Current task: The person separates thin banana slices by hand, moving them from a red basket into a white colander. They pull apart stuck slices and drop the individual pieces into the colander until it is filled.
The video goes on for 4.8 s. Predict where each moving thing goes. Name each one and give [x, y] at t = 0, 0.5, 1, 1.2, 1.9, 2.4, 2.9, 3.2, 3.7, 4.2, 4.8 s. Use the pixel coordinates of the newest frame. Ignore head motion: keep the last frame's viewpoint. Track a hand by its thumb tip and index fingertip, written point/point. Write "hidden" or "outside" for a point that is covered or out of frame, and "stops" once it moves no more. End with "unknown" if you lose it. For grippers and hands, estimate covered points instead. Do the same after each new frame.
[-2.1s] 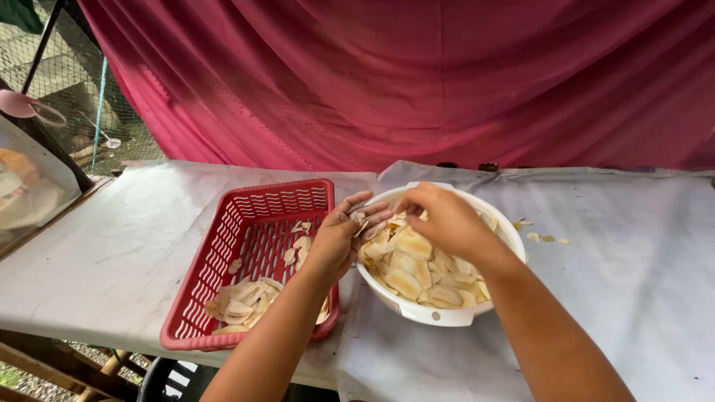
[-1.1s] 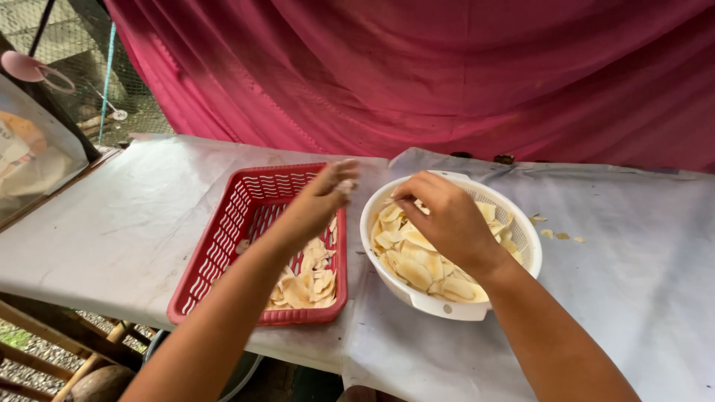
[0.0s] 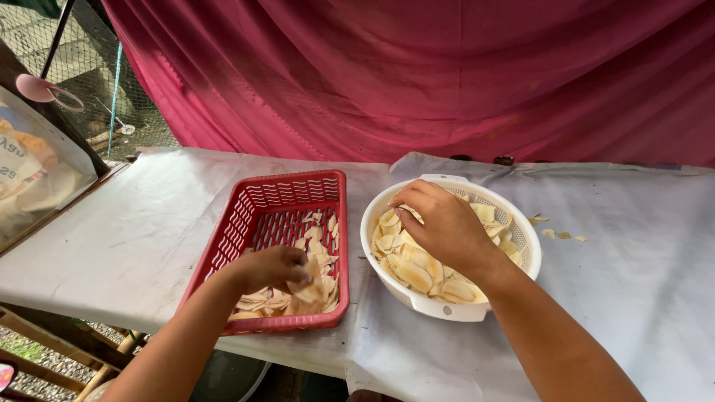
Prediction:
clump of banana slices: [307, 285] [332, 223] [381, 199] [383, 205] [383, 213] [378, 206] [375, 200] [374, 201] [373, 198] [381, 206] [380, 213]
left hand: [309, 277]/[311, 275] [316, 211]/[322, 210] [383, 212]/[377, 183] [383, 217]/[380, 183] [385, 214]/[380, 187] [365, 204]/[359, 183] [365, 200]/[359, 181] [362, 200]/[355, 180] [364, 202]/[357, 178] [376, 209]/[372, 184] [378, 211]/[382, 194]
right hand: [398, 212]/[395, 206] [380, 231]/[371, 218] [403, 222]/[390, 211] [404, 212]/[393, 198] [398, 212]/[390, 201] [403, 219]/[402, 214] [392, 231]/[395, 195] [416, 201]/[412, 192] [400, 210]/[400, 193] [397, 217]/[395, 198] [394, 227]/[386, 210]

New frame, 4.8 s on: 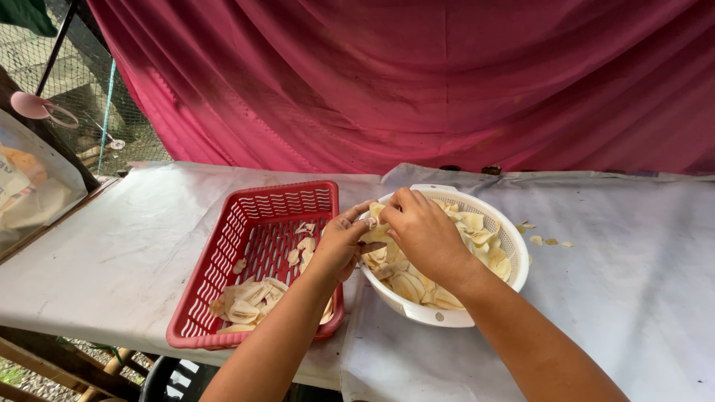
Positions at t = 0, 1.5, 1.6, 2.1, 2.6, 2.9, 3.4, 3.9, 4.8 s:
clump of banana slices: [377, 221] [378, 219] [377, 220] [379, 222] [377, 220] [376, 218] [370, 215] [369, 213] [366, 211]
left hand: [373, 220]/[378, 203] [373, 215]/[376, 201] [372, 215]/[375, 207] [361, 213]/[364, 209] [359, 211]/[362, 208] [359, 210]/[362, 207] [357, 208]/[357, 206] [354, 206]/[356, 204] [347, 206]/[350, 202]
right hand: [389, 235]/[382, 218] [391, 232]/[398, 224] [390, 232]/[396, 225] [417, 260]/[409, 245] [415, 264]/[416, 252] [401, 236]/[401, 221] [389, 236]/[392, 232] [386, 232]/[386, 211] [411, 261]/[411, 255]

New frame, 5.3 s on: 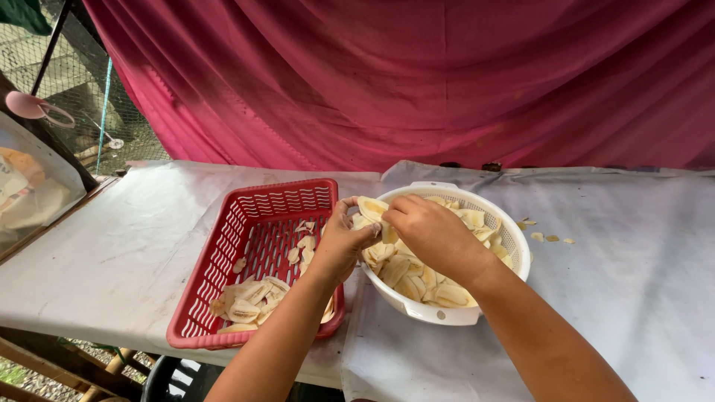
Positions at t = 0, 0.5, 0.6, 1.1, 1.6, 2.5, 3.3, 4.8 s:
clump of banana slices: [373, 216] [380, 223] [383, 223] [378, 224] [388, 206] [396, 216] [380, 209] [395, 224]
left hand: [377, 224]/[366, 201] [380, 229]/[369, 204] [379, 231]/[369, 206] [373, 224]/[366, 205] [391, 217]/[385, 167] [396, 222]/[393, 188] [374, 215]/[377, 191] [388, 231]/[405, 207]
right hand: [403, 229]/[386, 216] [398, 219]/[391, 211] [407, 209]/[401, 201] [401, 225]/[398, 212] [413, 195]/[404, 186] [406, 226]/[406, 210] [439, 254]/[426, 248] [409, 233]/[402, 229]

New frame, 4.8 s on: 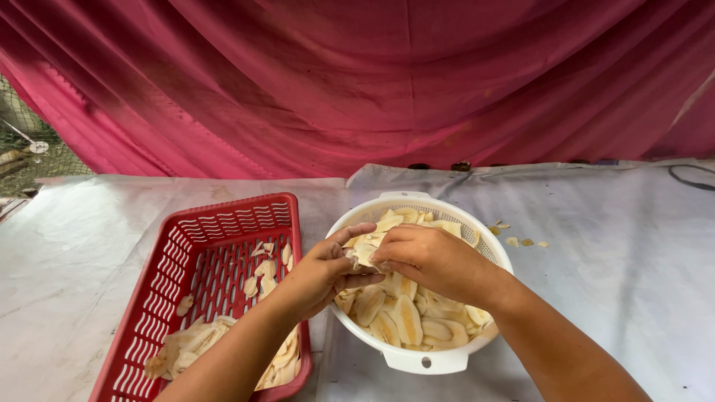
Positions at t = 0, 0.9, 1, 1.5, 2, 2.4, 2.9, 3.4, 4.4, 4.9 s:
clump of banana slices: [365, 252] [359, 251] [358, 251] [378, 229] [372, 237] hidden hidden hidden hidden hidden
clump of banana slices: [201, 344] [201, 344] [201, 344] [201, 344] [201, 344] [201, 347] [201, 351] [209, 346] [340, 219] [366, 218]
left hand: [357, 260]/[375, 228] [357, 252]/[369, 237] [361, 252]/[370, 241] [372, 255]/[368, 238] [361, 245]/[359, 234] [291, 244]/[314, 214] [223, 327]/[202, 307] [219, 350]/[219, 322] [332, 201]/[337, 190] [359, 199]/[365, 186]
right hand: [383, 267]/[374, 262] [387, 273]/[377, 252] [381, 261]/[372, 250] [400, 231]/[391, 224] [391, 244]/[378, 240] [416, 223]/[401, 213] [406, 226]/[400, 219] [403, 234]/[399, 225] [378, 251]/[375, 215] [406, 213]/[400, 209]

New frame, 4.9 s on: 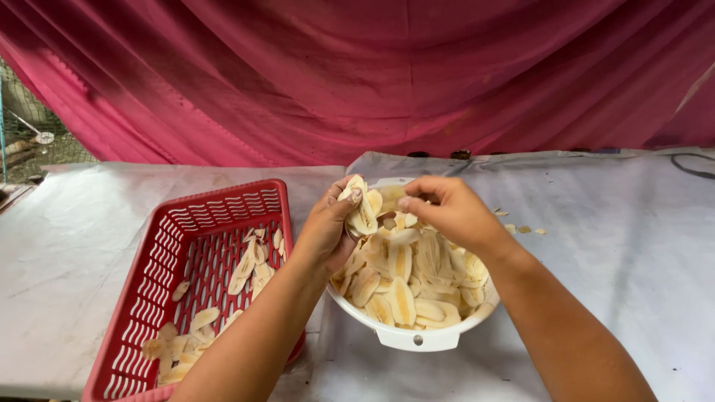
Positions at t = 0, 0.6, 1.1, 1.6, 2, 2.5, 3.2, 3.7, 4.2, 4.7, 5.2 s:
clump of banana slices: [361, 208] [367, 212] [370, 214] [356, 207] [356, 209] [369, 209] [386, 213] [394, 218] [396, 220] [377, 213] [395, 224]
left hand: [355, 190]/[362, 178] [376, 204]/[370, 184] [381, 206]/[373, 186] [360, 195]/[354, 178] [356, 194]/[352, 176] [363, 219]/[360, 172] [379, 227]/[374, 179] [384, 232]/[379, 179] [384, 240]/[384, 183] [372, 221]/[365, 185] [391, 223]/[391, 192]
right hand: [402, 203]/[395, 200] [416, 179]/[409, 179] [397, 211]/[393, 197] [417, 193]/[416, 188] [403, 197]/[401, 190] [384, 225]/[393, 214] [406, 212]/[396, 201] [413, 208]/[402, 200] [418, 207]/[409, 200] [448, 181]/[440, 172] [412, 201]/[403, 188]

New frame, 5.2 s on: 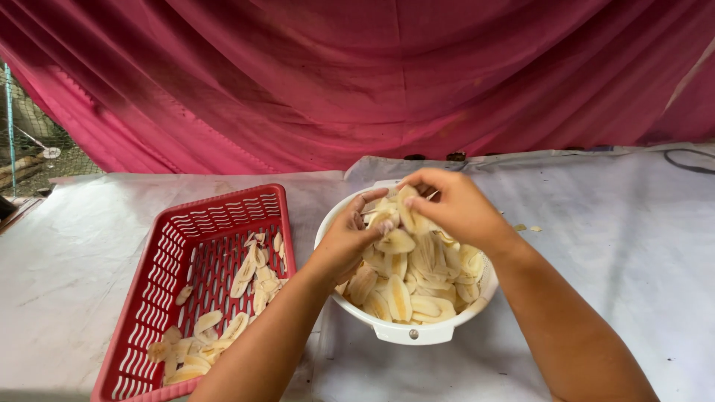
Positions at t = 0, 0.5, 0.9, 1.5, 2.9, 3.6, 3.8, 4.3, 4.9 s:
clump of banana slices: [391, 223] [380, 219] [387, 220] [371, 209] [368, 211] [365, 215] [364, 213] [362, 216] [391, 224]
left hand: [388, 223]/[388, 193] [360, 207]/[366, 179] [370, 228]/[378, 182] [365, 219]/[356, 171] [372, 213]/[367, 180] [380, 216]/[371, 188] [381, 216]/[372, 187] [338, 193]/[364, 184] [389, 221]/[412, 216]
right hand: [409, 202]/[399, 189] [414, 203]/[400, 182] [404, 205]/[396, 197] [397, 232]/[387, 219] [428, 177]/[424, 163] [434, 175]/[432, 168] [398, 211]/[396, 197] [409, 208]/[417, 200] [397, 206]/[397, 195]

